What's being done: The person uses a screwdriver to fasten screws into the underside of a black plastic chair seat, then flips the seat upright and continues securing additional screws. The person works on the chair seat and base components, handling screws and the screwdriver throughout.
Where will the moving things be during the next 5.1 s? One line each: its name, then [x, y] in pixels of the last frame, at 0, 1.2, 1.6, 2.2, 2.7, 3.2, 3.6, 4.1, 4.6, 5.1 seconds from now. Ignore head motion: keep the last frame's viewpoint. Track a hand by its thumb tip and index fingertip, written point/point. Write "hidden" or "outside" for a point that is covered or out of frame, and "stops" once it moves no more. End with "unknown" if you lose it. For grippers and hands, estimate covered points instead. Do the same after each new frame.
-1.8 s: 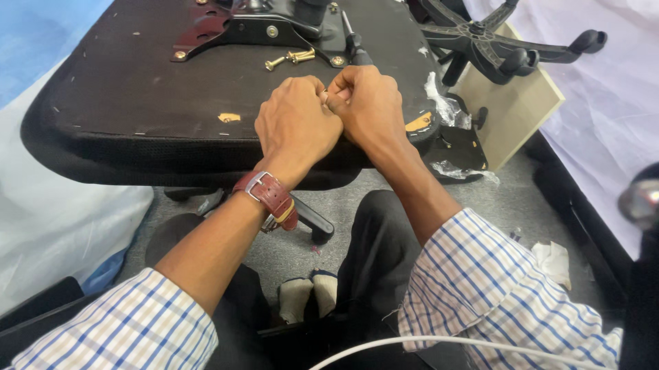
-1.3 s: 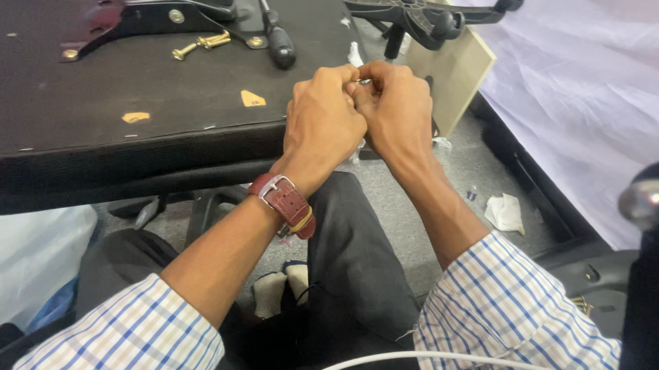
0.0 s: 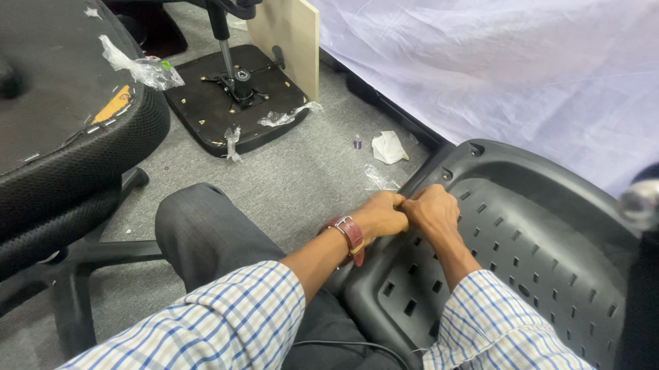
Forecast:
brass screw: outside outside outside outside outside outside [12, 138] [270, 197] [385, 223] hidden
left hand: [406, 225]/[408, 207] [319, 197]/[314, 157] [154, 163]/[145, 101] outside outside outside outside/[19, 129] [275, 152]/[278, 153] [377, 222]/[384, 214] [399, 244]/[406, 237]
right hand: [406, 203]/[414, 204] [319, 162]/[316, 152] [161, 106]/[154, 97] outside outside outside [25, 140]/[52, 140] [266, 165]/[286, 157] [373, 224]/[392, 219] [405, 239]/[413, 235]

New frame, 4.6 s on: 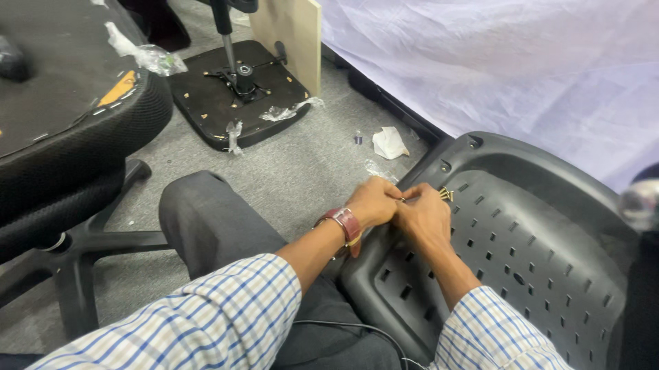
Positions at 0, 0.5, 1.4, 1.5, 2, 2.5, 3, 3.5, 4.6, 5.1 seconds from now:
brass screw: outside outside outside outside outside outside outside outside [207, 85] [349, 143]
left hand: [393, 201]/[399, 194] [413, 222]/[420, 216] [339, 169]/[344, 162] [323, 161]/[327, 154] [128, 84]/[123, 55] outside outside outside [200, 81]/[208, 86] [346, 140]/[344, 142]
right hand: [391, 201]/[408, 198] [419, 217]/[427, 215] [342, 158]/[347, 148] [325, 149]/[330, 137] [113, 73]/[114, 52] outside outside outside [209, 91]/[214, 78] [342, 145]/[354, 144]

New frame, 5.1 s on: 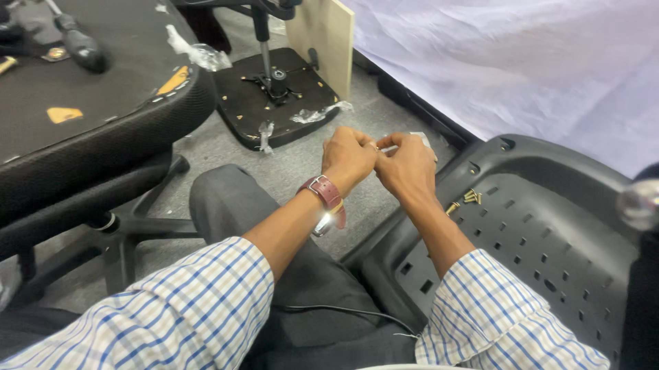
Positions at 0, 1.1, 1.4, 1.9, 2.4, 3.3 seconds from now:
left hand: [373, 145]/[371, 146] [415, 202]/[425, 201] [400, 181]/[408, 176] [276, 112]/[281, 98] [61, 76]/[67, 62] outside
right hand: [370, 149]/[381, 149] [431, 209]/[430, 207] [412, 185]/[416, 178] [278, 108]/[288, 106] [51, 68]/[77, 60] outside

